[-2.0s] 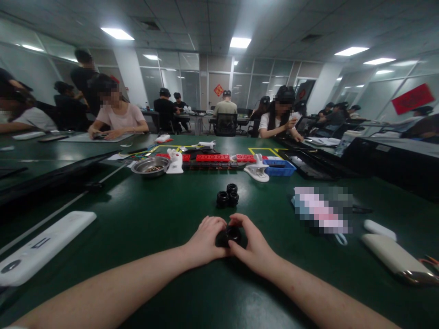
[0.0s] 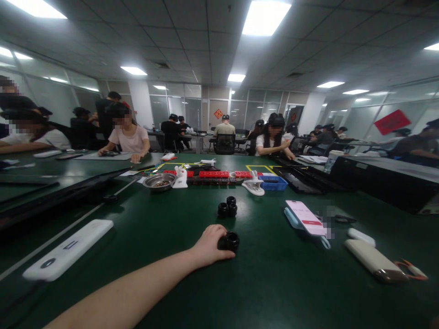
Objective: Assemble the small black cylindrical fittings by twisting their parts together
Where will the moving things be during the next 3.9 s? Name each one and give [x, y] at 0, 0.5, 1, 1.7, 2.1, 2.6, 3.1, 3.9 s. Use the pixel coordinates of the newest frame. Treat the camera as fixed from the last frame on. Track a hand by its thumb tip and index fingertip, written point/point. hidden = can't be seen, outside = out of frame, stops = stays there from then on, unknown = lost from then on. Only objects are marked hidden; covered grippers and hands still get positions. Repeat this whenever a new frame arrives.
left hand: [235, 256]/[229, 240] [234, 256]/[228, 241] [233, 257]/[227, 241] [231, 253]/[229, 239] [228, 252]/[229, 239] [231, 252]/[230, 238] [232, 253]/[229, 239] [234, 245]/[224, 235]

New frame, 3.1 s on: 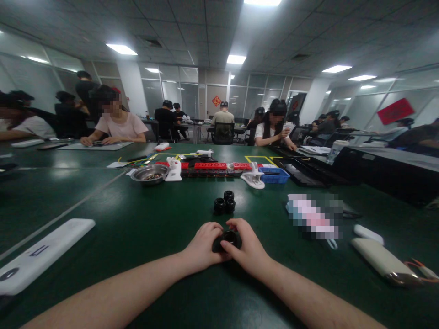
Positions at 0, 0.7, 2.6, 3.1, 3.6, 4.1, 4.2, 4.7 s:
left hand: [229, 257]/[226, 240] [231, 254]/[219, 238] [223, 264]/[218, 234] [230, 255]/[231, 237] [227, 256]/[230, 236] [228, 258]/[230, 237] stops
right hand: [227, 243]/[225, 226] [226, 242]/[226, 225] [226, 241]/[230, 217] [231, 244]/[226, 222] [234, 249]/[225, 220] [233, 248]/[226, 220] [230, 247]/[227, 220] [228, 246]/[228, 219]

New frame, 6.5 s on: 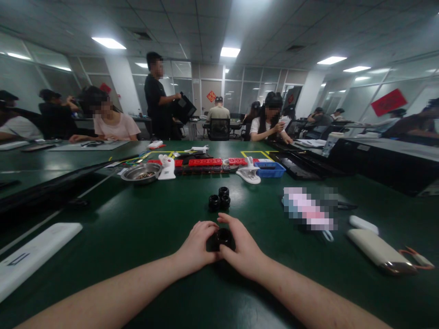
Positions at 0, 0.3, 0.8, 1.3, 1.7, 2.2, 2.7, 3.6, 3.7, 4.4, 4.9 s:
black cylindrical fitting: [222, 239] [222, 239] [221, 237] [218, 239] [162, 226] [71, 249] [77, 245] stops
black cylindrical fitting: [224, 192] [224, 192] [224, 192] [224, 192] [224, 192] [224, 192] [224, 192] [223, 195] [226, 195] [232, 243] [224, 239]
left hand: [222, 254]/[223, 236] [222, 256]/[224, 236] [222, 254]/[221, 236] [221, 252]/[214, 237] [171, 233]/[159, 231] [91, 249]/[71, 255] [148, 243]/[133, 226] [233, 258]/[233, 253] [229, 249]/[230, 247] [230, 281]/[225, 245] [223, 260]/[222, 239]
right hand: [226, 246]/[219, 216] [222, 245]/[219, 217] [224, 244]/[219, 218] [222, 236]/[225, 213] [225, 235]/[224, 216] [222, 239]/[221, 218] [226, 233]/[224, 216] [216, 186]/[217, 187] [220, 188]/[221, 189] [227, 252]/[232, 236] [221, 247]/[223, 230]

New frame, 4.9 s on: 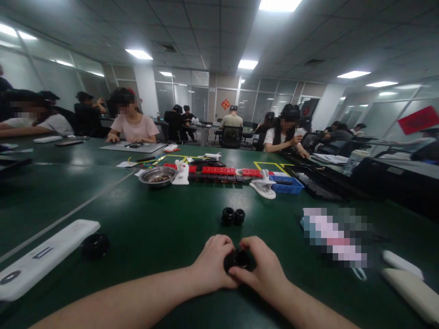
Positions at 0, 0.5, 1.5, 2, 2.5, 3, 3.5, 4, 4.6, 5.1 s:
right hand: [237, 270]/[240, 250] [237, 265]/[235, 247] [244, 271]/[235, 240] [244, 272]/[237, 237] [242, 274]/[233, 240] [242, 270]/[236, 238] [243, 268]/[235, 245] [241, 270]/[238, 237] stops

